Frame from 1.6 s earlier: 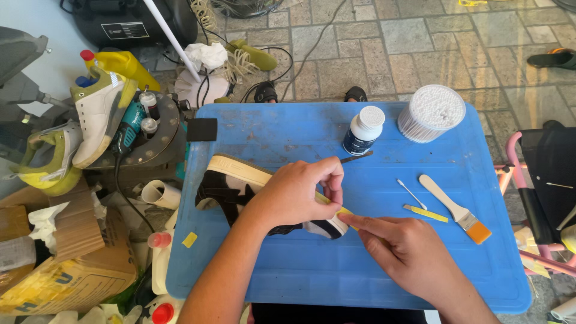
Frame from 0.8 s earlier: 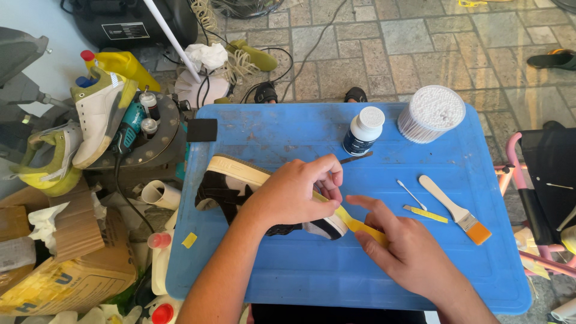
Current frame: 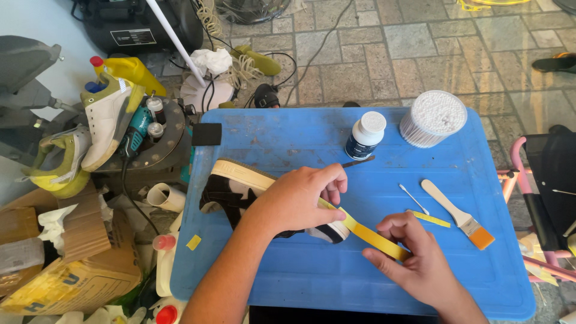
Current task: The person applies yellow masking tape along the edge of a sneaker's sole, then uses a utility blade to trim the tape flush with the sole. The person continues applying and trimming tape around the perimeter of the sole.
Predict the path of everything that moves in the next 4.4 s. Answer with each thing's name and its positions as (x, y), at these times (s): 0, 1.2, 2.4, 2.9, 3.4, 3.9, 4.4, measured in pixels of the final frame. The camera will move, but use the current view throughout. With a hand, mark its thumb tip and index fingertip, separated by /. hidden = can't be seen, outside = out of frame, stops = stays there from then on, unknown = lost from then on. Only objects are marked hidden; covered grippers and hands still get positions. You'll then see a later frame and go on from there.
left hand: (341, 218)/(337, 191) (344, 217)/(338, 194) (348, 226)/(340, 196) (351, 227)/(340, 195) (340, 213)/(338, 194) (338, 212)/(336, 196) (332, 215)/(335, 197)
right hand: (368, 255)/(383, 233) (387, 264)/(392, 242) (382, 264)/(385, 240) stops

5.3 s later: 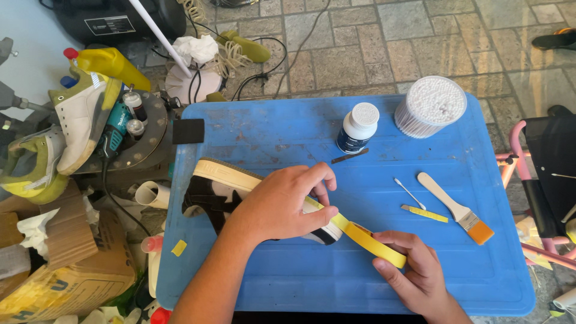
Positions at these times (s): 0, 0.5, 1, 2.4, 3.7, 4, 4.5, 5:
yellow masking tape roll: (376, 246) (375, 246) (373, 246) (365, 237) stops
right hand: (377, 262)/(380, 237) (376, 262)/(379, 239) (372, 262)/(374, 239) (374, 261)/(342, 224) (374, 260)/(344, 225) (374, 261)/(344, 225) (378, 261)/(353, 234) (374, 262)/(346, 229)

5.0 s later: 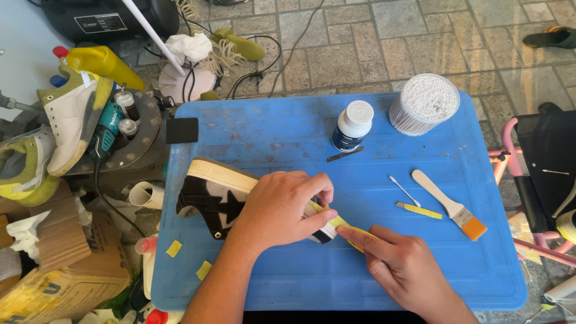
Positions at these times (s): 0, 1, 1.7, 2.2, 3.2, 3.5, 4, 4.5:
black and white star sneaker: (238, 196) (238, 197) (237, 197) (237, 198) (238, 199) (231, 198) (232, 201) (299, 246)
yellow masking tape roll: (361, 239) (359, 243) (357, 242) (359, 241) (365, 243) (373, 245) (369, 233) (408, 219)
left hand: (334, 215)/(322, 199) (335, 215)/(321, 200) (332, 213)/(322, 199) (316, 206)/(321, 194) (323, 214)/(321, 198) (315, 256)/(322, 186) (320, 243)/(319, 178) (349, 254)/(325, 177)
right hand: (370, 260)/(342, 227) (371, 260)/(340, 226) (364, 259)/(337, 225) (365, 260)/(343, 225) (365, 257)/(350, 231) (368, 259)/(374, 240) (384, 247)/(384, 229) (407, 251)/(422, 198)

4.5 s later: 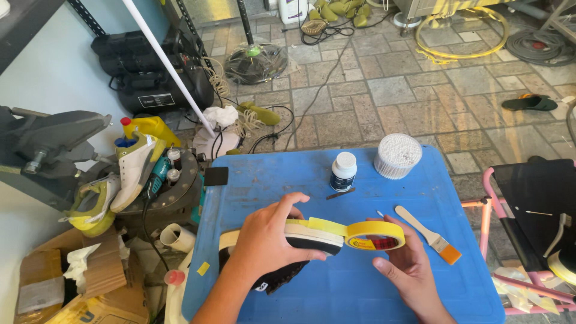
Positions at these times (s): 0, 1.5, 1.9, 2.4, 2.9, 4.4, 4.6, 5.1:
black and white star sneaker: (286, 250) (343, 315) (338, 317) (334, 318) (338, 318) outside stops
yellow masking tape roll: (375, 236) (379, 265) (378, 269) (374, 272) (376, 284) (371, 276) stops
left hand: (325, 258)/(305, 198) (333, 313)/(330, 269) (327, 282)/(330, 284) (327, 285)/(327, 286) (324, 298)/(332, 292) stops
right hand: (376, 262)/(385, 219) (400, 279)/(384, 277) (400, 280)/(384, 278) (400, 285)/(380, 274) (403, 296)/(384, 272) (374, 296)/(384, 284) (380, 296)/(383, 277) (377, 300)/(376, 277)

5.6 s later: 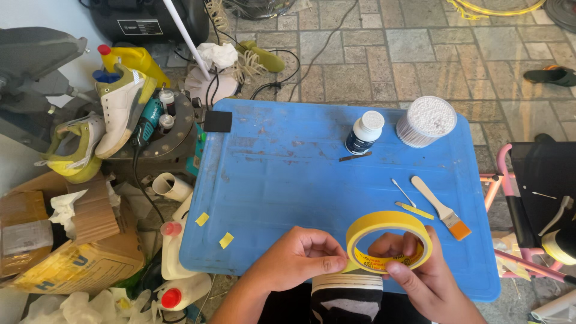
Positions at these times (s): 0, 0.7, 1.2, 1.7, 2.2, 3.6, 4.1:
yellow masking tape roll: (389, 242) (406, 258) (406, 259) (408, 264) (407, 263) (405, 262) (402, 260)
left hand: (340, 262)/(345, 259) (345, 269)/(347, 265) (345, 269)/(347, 265) (345, 271)/(345, 268) (346, 272)/(346, 267) (344, 264)/(347, 263) (351, 269)/(349, 266)
right hand: (392, 266)/(403, 255) (407, 271)/(416, 261) (405, 271)/(414, 262) (403, 275)/(408, 260) (403, 273)/(408, 258) (399, 269)/(404, 260) (398, 268)/(400, 259)

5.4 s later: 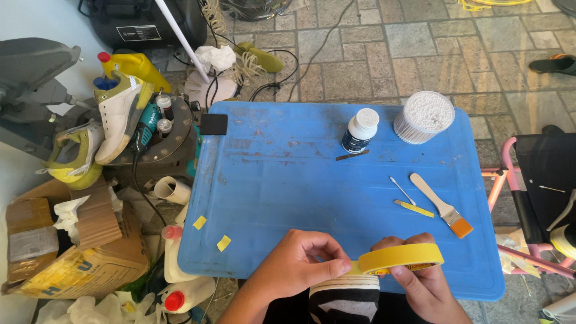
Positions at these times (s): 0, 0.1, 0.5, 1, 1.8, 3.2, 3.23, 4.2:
black and white star sneaker: (344, 298) (344, 298) (344, 297) (342, 295) (339, 293) (331, 294) stops
yellow masking tape roll: (400, 259) (400, 259) (398, 257) (396, 255) (390, 256) (384, 255) (383, 254) (383, 260)
left hand: (347, 265)/(346, 265) (348, 266)/(345, 264) (351, 268)/(346, 265) (350, 267)/(340, 261) (347, 266)/(336, 260) (339, 268)/(330, 262) (338, 268)/(328, 261) (337, 270)/(325, 260)
right hand: (395, 267)/(401, 260) (394, 267)/(400, 259) (395, 263)/(397, 258) (392, 263)/(395, 256) (388, 267)/(381, 253) (383, 265)/(383, 252) (383, 265)/(384, 254) (381, 269)/(388, 264)

